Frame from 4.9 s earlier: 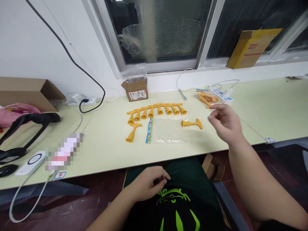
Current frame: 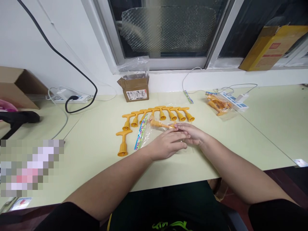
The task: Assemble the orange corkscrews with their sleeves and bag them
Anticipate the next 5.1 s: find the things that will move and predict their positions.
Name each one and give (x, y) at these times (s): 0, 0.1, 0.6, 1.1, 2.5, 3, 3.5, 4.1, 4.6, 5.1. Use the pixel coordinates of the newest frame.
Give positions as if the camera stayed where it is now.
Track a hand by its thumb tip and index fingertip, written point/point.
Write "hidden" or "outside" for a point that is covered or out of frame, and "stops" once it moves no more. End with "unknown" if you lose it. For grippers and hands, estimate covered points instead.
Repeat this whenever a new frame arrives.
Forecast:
clear plastic bag with colorful header: (158, 133) (158, 134) (164, 136) (163, 143) (164, 142) (165, 141) (167, 141) (167, 144) (166, 141) (166, 142)
orange corkscrew with sleeve: (163, 126) (163, 126) (165, 130) (164, 136) (161, 132) stops
orange corkscrew with sleeve: (124, 142) (124, 142) (124, 142) (124, 142) (124, 142) (124, 142) (140, 136) (166, 127) (201, 122) (181, 139)
left hand: (181, 146)/(185, 149) (181, 147)/(186, 149) (160, 126)/(161, 121) (160, 157)/(163, 146) (165, 157)/(168, 131) (160, 141)/(160, 127) unknown
right hand: (174, 126)/(173, 128) (173, 128)/(171, 127) (171, 128)/(173, 124) (176, 147)/(174, 145) (172, 147)/(169, 123) (182, 126)/(183, 125) (186, 119)/(189, 122) (188, 118)/(181, 115) (204, 114)/(206, 110) (189, 133)/(190, 130)

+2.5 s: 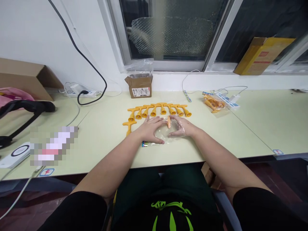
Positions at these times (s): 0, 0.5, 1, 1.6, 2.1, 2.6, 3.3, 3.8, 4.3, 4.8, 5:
orange corkscrew with sleeve: (129, 129) (129, 129) (143, 123) (166, 113) (195, 114) (178, 127) (168, 127) (168, 126) (166, 129) (167, 126) hidden
left hand: (164, 144)/(168, 123) (160, 130)/(161, 118) unknown
right hand: (170, 136)/(168, 116) (180, 119)/(180, 119) (184, 113)/(186, 116) (184, 109)/(179, 108) (199, 109)/(200, 106) (185, 123)/(186, 122) (180, 129)/(180, 126) (174, 126)/(178, 123) (173, 133)/(173, 128) (170, 130)/(172, 126) (172, 123)/(173, 124)

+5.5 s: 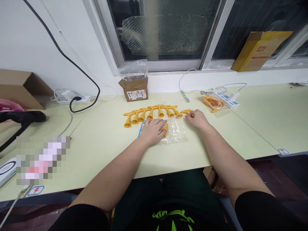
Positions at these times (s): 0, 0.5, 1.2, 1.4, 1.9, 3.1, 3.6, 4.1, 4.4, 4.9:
clear plastic bag with colorful header: (164, 132) (158, 131) (157, 132) (157, 132) (157, 132) (160, 133) (162, 134) (163, 136) (162, 136) (163, 138)
orange corkscrew with sleeve: (188, 114) (195, 115) (181, 123) (177, 123) (173, 126) hidden (170, 131) (168, 136) stops
left hand: (165, 129)/(167, 122) (175, 133)/(184, 129) (171, 129)/(173, 129) (171, 128)/(173, 128) (171, 127)/(173, 127) (178, 134)/(181, 135) (161, 123)/(164, 122) (163, 126)/(167, 124) (163, 128)/(167, 123) (163, 123)/(166, 120)
right hand: (186, 116)/(188, 117) (192, 114)/(194, 106) (187, 117)/(187, 116) (184, 121)/(185, 116) (179, 127)/(179, 124) (174, 141)/(171, 132) (171, 130)/(175, 129) (172, 135)/(171, 133) (174, 134)/(175, 130) (175, 138)/(168, 135)

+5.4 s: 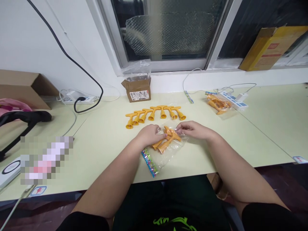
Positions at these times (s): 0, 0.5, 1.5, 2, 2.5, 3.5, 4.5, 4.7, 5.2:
clear plastic bag with colorful header: (164, 150) (167, 133) (167, 124) (165, 127) (166, 123) (164, 124) (172, 123) (170, 124) (167, 120)
orange corkscrew with sleeve: (168, 142) (171, 133) hidden hidden hidden hidden hidden hidden hidden
left hand: (167, 136)/(160, 133) (166, 123)/(162, 123) (168, 126)/(167, 117) (166, 124)/(163, 119) (159, 119)/(159, 110) (149, 110)/(153, 111) (167, 130)/(166, 115) (171, 128)/(171, 122) (169, 127)/(168, 116)
right hand: (178, 132)/(176, 133) (185, 121)/(185, 108) (174, 111)/(175, 110) (171, 120)/(174, 120) (174, 116)/(175, 117) (175, 118)/(175, 120) (182, 108)/(182, 112) (182, 109)/(180, 109) (182, 112)/(182, 113)

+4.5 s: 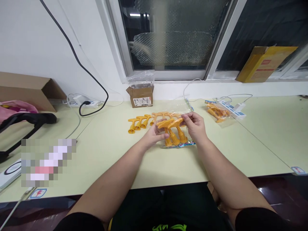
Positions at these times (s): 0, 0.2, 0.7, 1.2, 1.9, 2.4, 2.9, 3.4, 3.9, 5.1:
clear plastic bag with colorful header: (173, 130) (172, 130) (169, 127) (167, 127) (168, 128) (168, 127) (166, 131) (167, 133) (166, 132) (167, 135)
orange corkscrew with sleeve: hidden hidden hidden (181, 119) (211, 105) (182, 118) (177, 122) (170, 132) (170, 133) hidden
left hand: (169, 136)/(168, 122) (172, 135)/(173, 128) (171, 133)/(170, 123) (169, 136)/(164, 124) (165, 138)/(165, 127) (165, 137)/(165, 127) (165, 138)/(163, 126) (164, 139)/(162, 127) (163, 137)/(160, 126) (161, 128)/(157, 121)
right hand: (183, 116)/(183, 119) (183, 117)/(182, 116) (184, 119)/(183, 120) (179, 124)/(179, 122) (208, 109)/(217, 98) (183, 118)/(179, 113) (183, 119)/(176, 108) (179, 122)/(178, 121) (179, 126)/(176, 126) (178, 120)/(182, 124)

